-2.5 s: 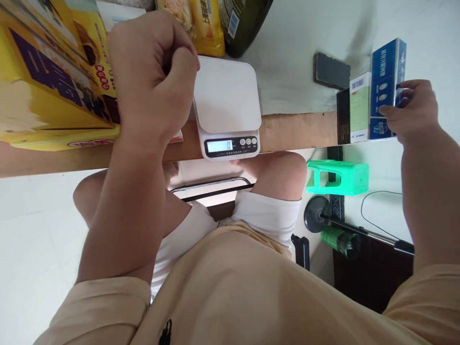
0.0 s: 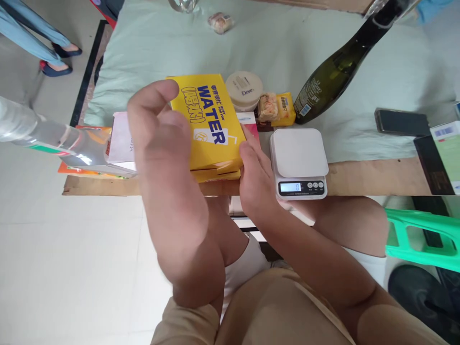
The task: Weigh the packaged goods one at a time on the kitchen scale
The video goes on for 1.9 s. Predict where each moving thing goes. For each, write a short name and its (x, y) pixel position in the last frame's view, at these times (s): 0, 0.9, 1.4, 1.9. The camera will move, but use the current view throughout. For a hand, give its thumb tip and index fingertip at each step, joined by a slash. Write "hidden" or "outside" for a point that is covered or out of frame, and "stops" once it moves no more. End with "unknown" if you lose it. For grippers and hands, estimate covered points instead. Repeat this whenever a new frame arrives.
large yellow WATER box: (205, 125) (390, 127) (362, 124) (339, 124)

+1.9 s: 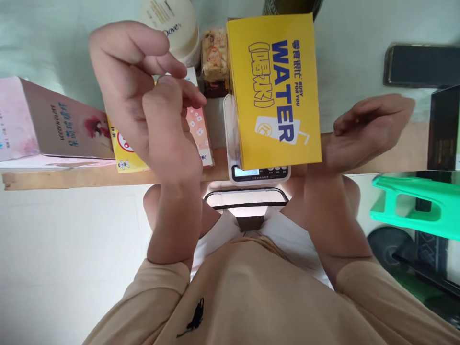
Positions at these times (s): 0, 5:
left hand: (163, 87)/(164, 59) (177, 181)/(177, 185)
right hand: (398, 120)/(358, 112) (286, 187)/(249, 170)

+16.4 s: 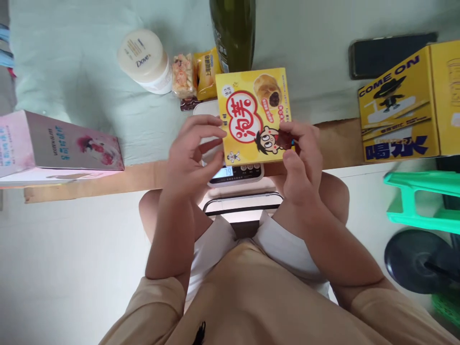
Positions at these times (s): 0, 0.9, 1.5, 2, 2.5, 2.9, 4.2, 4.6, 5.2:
yellow cream puff snack box: (254, 116) (324, 125) (339, 128) (351, 129) stops
pink Wooden Glass box: (54, 149) (54, 149) (54, 149) (54, 149) (54, 149) (62, 146) (241, 97) (246, 93) (246, 93)
left hand: (226, 154)/(227, 136) (315, 188)/(330, 137) unknown

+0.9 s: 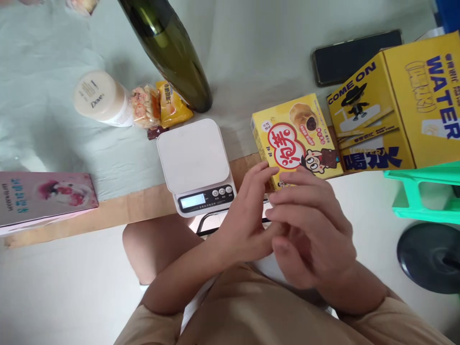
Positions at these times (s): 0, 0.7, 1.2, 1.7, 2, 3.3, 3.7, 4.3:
yellow cream puff snack box: (296, 142) (311, 143) (324, 145) stops
pink Wooden Glass box: (45, 199) (45, 199) (45, 199) (45, 199) (35, 193) (196, 130) (202, 125) (202, 125)

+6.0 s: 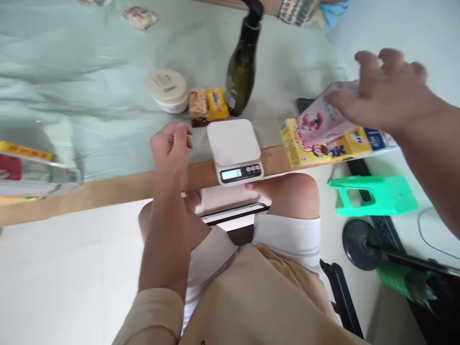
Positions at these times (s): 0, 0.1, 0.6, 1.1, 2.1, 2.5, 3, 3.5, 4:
pink Wooden Glass box: (332, 113) (328, 114) (315, 117) stops
clear plastic bottle with green label: (29, 174) (29, 174) outside (56, 121) (263, 105) (257, 106) stops
left hand: (184, 125)/(191, 138) (151, 129)/(167, 137) outside outside/(25, 124) (201, 134)/(214, 129) (195, 130)/(197, 149) (200, 135)/(199, 143) (191, 137)/(195, 146) (199, 135)/(198, 151)
right hand: (332, 81)/(352, 67) (308, 99)/(327, 61) (86, 184)/(72, 154) (64, 183)/(76, 133) (269, 146)/(265, 108) (273, 148)/(265, 119) (276, 145)/(265, 125) (275, 144)/(264, 125) (284, 144)/(275, 119)

